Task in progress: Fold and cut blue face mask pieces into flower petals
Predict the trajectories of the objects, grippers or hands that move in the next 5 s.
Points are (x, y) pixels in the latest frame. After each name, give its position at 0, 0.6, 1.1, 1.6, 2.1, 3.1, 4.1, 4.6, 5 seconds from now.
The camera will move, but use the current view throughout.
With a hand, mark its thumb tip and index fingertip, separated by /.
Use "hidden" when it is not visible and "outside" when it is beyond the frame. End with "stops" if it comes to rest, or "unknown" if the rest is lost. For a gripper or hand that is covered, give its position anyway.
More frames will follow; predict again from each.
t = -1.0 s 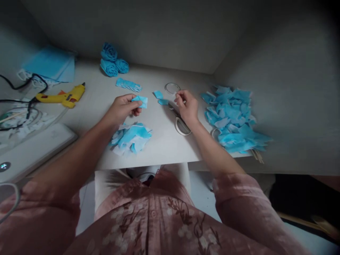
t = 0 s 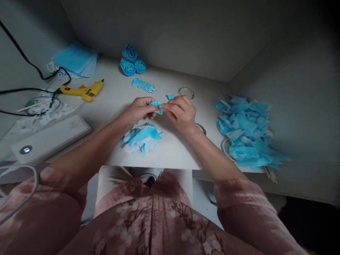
blue mask petal piece: (157, 107) (157, 107) (158, 108) (157, 108) (158, 108) (155, 106) (161, 104) (159, 100) (160, 100)
right hand: (165, 108)/(161, 107) (164, 109)/(160, 109) (167, 105)/(165, 107) (166, 107)/(165, 110) (169, 107)/(165, 108) (166, 112)/(159, 110) (163, 108)/(162, 95) (192, 90)/(189, 87) (186, 115)/(183, 114)

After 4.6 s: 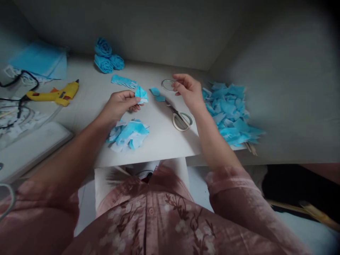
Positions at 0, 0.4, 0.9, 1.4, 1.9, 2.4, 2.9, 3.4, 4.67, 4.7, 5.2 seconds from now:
blue mask petal piece: (141, 95) (142, 95) (142, 95) (142, 98) (146, 102) (147, 107) (147, 110) (147, 110) (144, 100) stops
left hand: (141, 99)/(138, 102) (141, 98)/(140, 100) (139, 97)/(139, 97) (139, 98)/(141, 98) (145, 101)/(143, 102) (147, 105)/(148, 102) (148, 109)/(151, 103) (148, 108)/(151, 103) (141, 97)/(144, 91) (141, 97)/(144, 91) (145, 102)/(144, 92)
right hand: (173, 81)/(170, 78) (171, 106)/(169, 106) (170, 105)/(169, 105) (172, 104)/(170, 105) (173, 95)/(171, 98) (151, 104)/(146, 103) (152, 108)/(146, 108) (152, 106)/(147, 108) (144, 105)/(143, 88) stops

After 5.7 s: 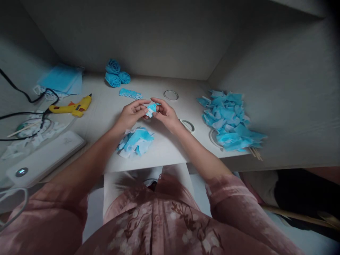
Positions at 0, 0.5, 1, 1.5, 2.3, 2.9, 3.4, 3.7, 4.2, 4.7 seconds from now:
left hand: (151, 111)/(151, 103) (149, 112)/(145, 112) (153, 111)/(150, 115) (153, 117)/(148, 119) (151, 112)/(146, 116) stops
right hand: (150, 113)/(149, 99) (151, 114)/(148, 101) (153, 109)/(152, 99) (155, 105)/(152, 100) (152, 110)/(151, 101) (148, 115)/(148, 103) (148, 115)/(148, 104) (148, 116)/(147, 105) (152, 113)/(150, 102) (150, 113)/(149, 102)

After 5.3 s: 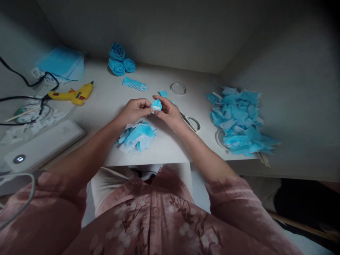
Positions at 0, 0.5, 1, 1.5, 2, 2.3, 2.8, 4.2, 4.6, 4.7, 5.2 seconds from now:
blue mask petal piece: (156, 106) (155, 104) (154, 104) (155, 106) (151, 103) (145, 95) (145, 94) (160, 86) (160, 85) (158, 85) (162, 82)
left hand: (155, 111)/(150, 111) (152, 108)/(148, 109) (152, 107)/(148, 108) (153, 106)/(150, 107) (150, 103)/(147, 104) (143, 96)/(142, 98) (142, 96)/(141, 98) (141, 99)/(144, 100) stops
right hand: (150, 110)/(151, 97) (153, 108)/(153, 95) (159, 102)/(157, 93) (155, 106)/(154, 95) (160, 102)/(157, 92) (186, 108)/(182, 101) (194, 126)/(192, 117) (163, 81)/(159, 81) (164, 80)/(161, 78) (165, 80)/(161, 78) (171, 81)/(166, 80)

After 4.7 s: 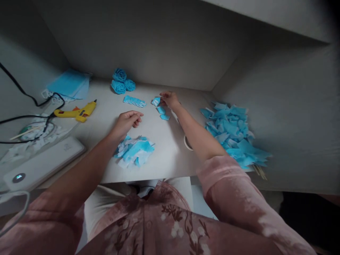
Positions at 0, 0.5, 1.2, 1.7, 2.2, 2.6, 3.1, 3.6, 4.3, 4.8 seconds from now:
blue mask petal piece: (156, 101) (159, 99) (151, 98) (153, 93) (150, 103) stops
blue mask petal piece: (160, 110) (160, 110) (160, 110) (160, 110) (160, 110) (160, 110) (159, 111) (155, 104) (156, 107) (152, 109)
right hand: (162, 97)/(159, 95) (168, 98)/(163, 97) (151, 100)/(150, 101) (156, 88)/(155, 92) (157, 97)/(154, 98) (165, 106)/(163, 106) (166, 114)/(162, 114) (163, 102)/(162, 100) (165, 102)/(160, 102) (166, 99)/(162, 99)

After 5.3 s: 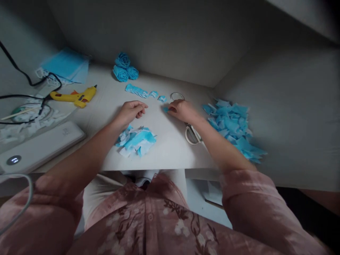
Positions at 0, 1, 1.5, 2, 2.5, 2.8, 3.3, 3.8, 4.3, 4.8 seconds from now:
blue mask petal piece: (161, 98) (161, 98) (161, 98) (161, 98) (161, 98) (161, 98) (157, 94) (163, 91) hidden hidden
blue mask petal piece: (166, 109) (172, 105) (172, 105) (172, 104) (165, 97) (166, 97) (167, 98) (167, 99) hidden hidden
thin tape roll: (177, 97) (177, 97) (172, 115) (175, 119) stops
right hand: (170, 112)/(169, 111) (181, 103)/(176, 101) (178, 121)/(173, 120) (175, 105)/(176, 100) (170, 94)/(167, 93) (169, 94)/(165, 92) (164, 95)/(163, 97) (171, 90)/(168, 90) (156, 96)/(156, 97) (160, 91)/(158, 94)

